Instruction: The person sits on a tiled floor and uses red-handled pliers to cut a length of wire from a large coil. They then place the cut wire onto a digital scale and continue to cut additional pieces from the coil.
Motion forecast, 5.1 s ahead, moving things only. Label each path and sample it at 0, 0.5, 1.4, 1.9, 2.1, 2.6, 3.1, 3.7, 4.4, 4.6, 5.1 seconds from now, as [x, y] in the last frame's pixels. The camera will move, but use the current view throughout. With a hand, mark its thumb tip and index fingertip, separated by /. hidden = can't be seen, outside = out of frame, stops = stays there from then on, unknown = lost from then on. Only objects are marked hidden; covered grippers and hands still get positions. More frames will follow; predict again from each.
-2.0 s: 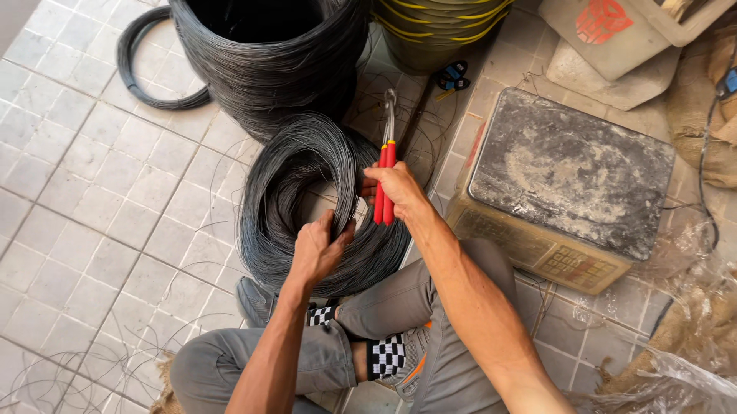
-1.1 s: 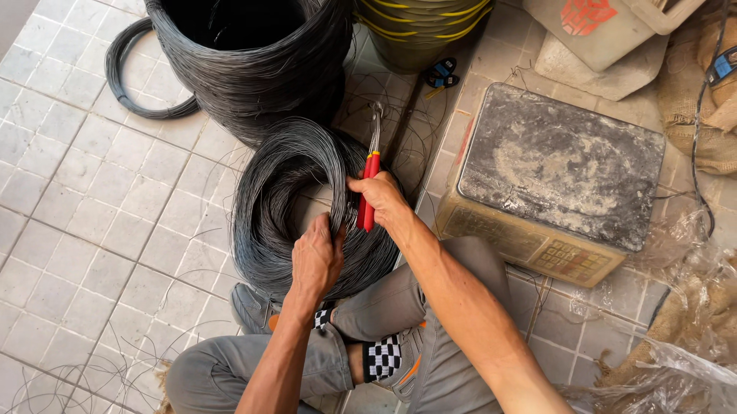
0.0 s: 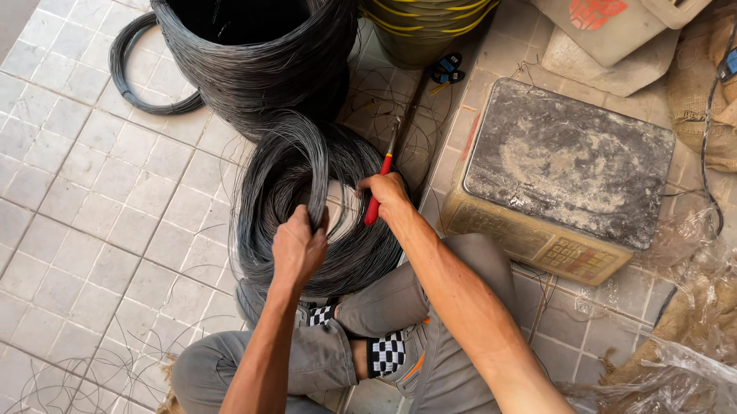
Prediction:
red-handled pliers: [385, 168] [386, 168] [383, 167] [385, 174] [390, 165] [343, 173] [300, 184] [379, 161] [299, 185] [384, 139] [328, 176]
thick bundle of dark wire loops: [283, 190] [287, 200] [287, 193] [273, 195] [238, 190] [213, 178] [268, 188] [216, 211] [239, 208] [227, 207] [235, 209]
left hand: [325, 235]/[319, 227] [339, 228]/[315, 217] [344, 210]/[332, 231] [322, 212]/[311, 240] [281, 212]/[277, 247] [248, 229]/[263, 264] [333, 239]/[312, 246] [229, 229]/[252, 245] [249, 235]/[291, 236] [267, 241]/[278, 240] [260, 222]/[281, 218]
right hand: [351, 186]/[364, 181] [351, 188]/[365, 182] [349, 194]/[363, 184] [361, 198]/[369, 193] [378, 183]/[393, 180] [328, 176]/[323, 181] [296, 223]/[304, 204] [367, 179]/[381, 178] [314, 201]/[316, 184] [388, 150]/[396, 149] [308, 194]/[310, 188]

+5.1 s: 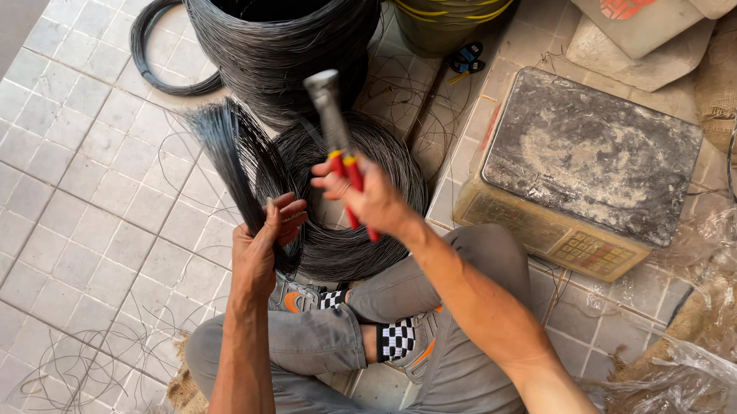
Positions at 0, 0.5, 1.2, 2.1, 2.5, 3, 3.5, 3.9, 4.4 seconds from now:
red-handled pliers: [342, 156] [321, 171] [398, 134] [357, 172] [308, 224] [353, 182] [356, 220] [348, 234] [341, 233]
thick bundle of dark wire loops: [249, 187] [273, 182] [249, 185] [216, 199] [241, 187] [229, 194] [181, 181] [170, 180] [168, 179]
left hand: [274, 200]/[293, 199] [304, 214]/[315, 254] [261, 196]/[273, 231] [200, 200]/[232, 222] [306, 219]/[303, 217] [226, 201]/[251, 222] [184, 204]/[222, 231] [177, 199]/[216, 228] [173, 198]/[211, 225]
right hand: [322, 174]/[324, 168] [302, 202]/[295, 192] [402, 149]/[409, 146] [352, 180]/[357, 179] [303, 238]/[311, 234] [346, 195]/[348, 191] [369, 229]/[349, 210] [365, 233]/[335, 222] [360, 233]/[323, 221]

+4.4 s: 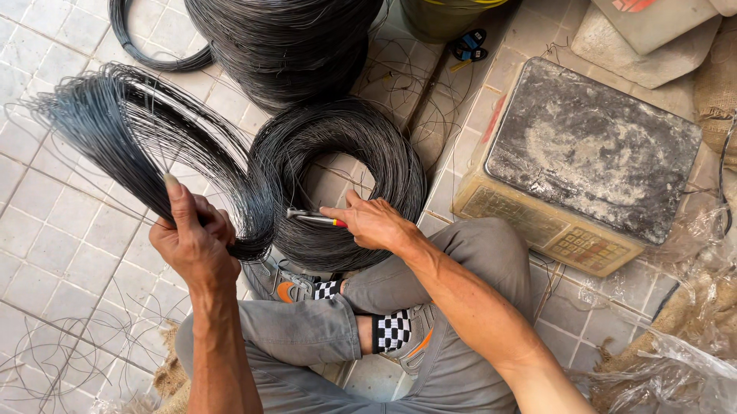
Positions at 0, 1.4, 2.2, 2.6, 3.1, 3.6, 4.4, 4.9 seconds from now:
red-handled pliers: [340, 223] [359, 177] [354, 208] [347, 208] [345, 207] [360, 182] [376, 190] [376, 190]
thick bundle of dark wire loops: [159, 161] [146, 169] [156, 173] [163, 173] [168, 173] [166, 172] [144, 154] [377, 188]
left hand: [164, 182]/[206, 212] [169, 193]/[205, 224] [181, 194]/[215, 227] [188, 192]/[220, 227] [189, 190]/[221, 224] [191, 192]/[224, 226] [243, 246]/[256, 301] [375, 299]/[362, 311]
right hand: [359, 223]/[321, 209] [354, 182]/[351, 158] [346, 215]/[344, 210] [338, 213]/[334, 209] [335, 212]/[330, 205] [349, 182]/[355, 173] [333, 170]/[315, 180] [358, 153]/[350, 169]

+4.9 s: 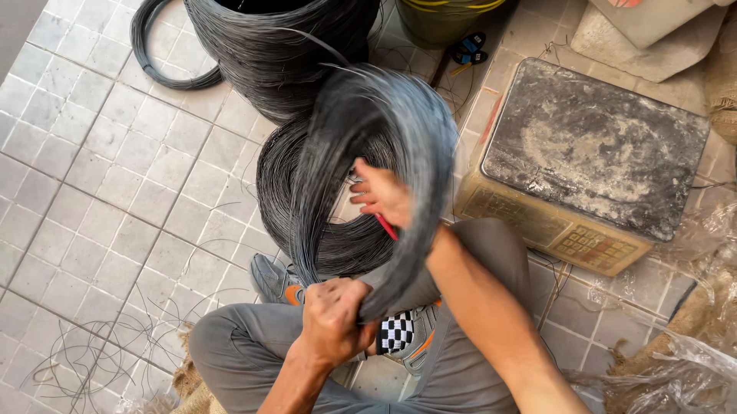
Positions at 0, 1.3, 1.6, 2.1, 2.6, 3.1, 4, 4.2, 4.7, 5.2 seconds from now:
thick bundle of dark wire loops: [371, 193] [605, 96] [604, 154] [592, 155] [609, 154] stops
left hand: [372, 300]/[359, 311] [519, 208]/[504, 209] [532, 206]/[520, 216] [532, 205]/[531, 201] [572, 174]/[549, 140] [555, 176]/[538, 157] [561, 189]/[539, 169] [544, 172]/[527, 153] [391, 156]/[388, 161] [386, 133]/[381, 120]
right hand: [359, 160]/[353, 176] [713, 138]/[713, 110] [667, 194]/[670, 201] [662, 200]/[697, 190] outside outside outside [560, 97]/[545, 95] [403, 178]/[395, 180] [513, 137]/[498, 124]

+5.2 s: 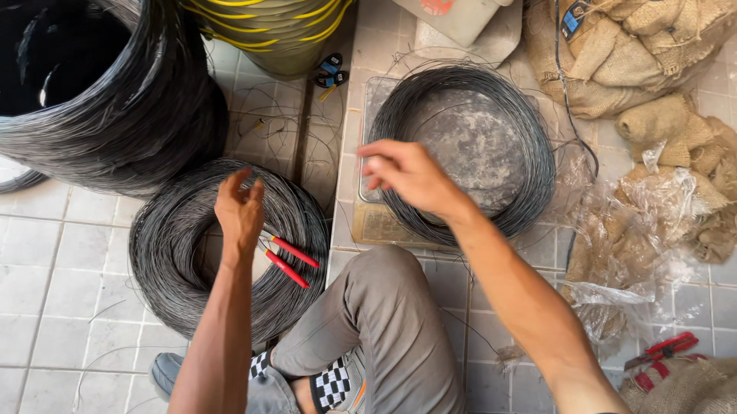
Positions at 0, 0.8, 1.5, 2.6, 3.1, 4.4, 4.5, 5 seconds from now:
red-handled pliers: [280, 251] [280, 251] [280, 251] [280, 251] [263, 245] [209, 269] stops
left hand: [260, 182]/[251, 170] [402, 228]/[414, 196] [406, 199]/[404, 199] [280, 276]/[267, 271] [286, 321]/[263, 284] [257, 310]/[249, 291] [255, 308]/[248, 291] [239, 292]/[228, 284]
right hand: [373, 163]/[358, 152] [445, 242]/[453, 226] [437, 238]/[439, 216] [302, 250]/[292, 223] [285, 250]/[280, 225] [296, 274]/[274, 259] [299, 295]/[272, 268] [257, 260]/[258, 264]

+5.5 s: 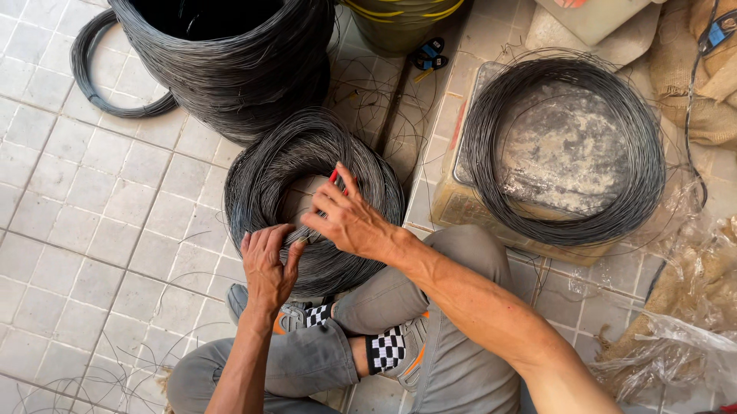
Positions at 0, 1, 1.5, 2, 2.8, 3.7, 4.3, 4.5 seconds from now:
thin bunch of wire loops: hidden [306, 186] [296, 186] [296, 183] [268, 202] [278, 227] [279, 198] [254, 181]
left hand: [304, 241]/[293, 231] [329, 276]/[319, 263] [323, 269]/[318, 262] [317, 270]/[305, 259] [210, 243]/[213, 241] [231, 224]/[175, 206] [195, 214]/[221, 244] [165, 222]/[191, 260]
right hand: [313, 217]/[310, 221] [360, 173]/[356, 166] [338, 153]/[332, 151] [353, 137]/[347, 128] [344, 142]/[334, 139] [335, 169]/[319, 165] [339, 156]/[342, 131] [335, 164]/[350, 124]

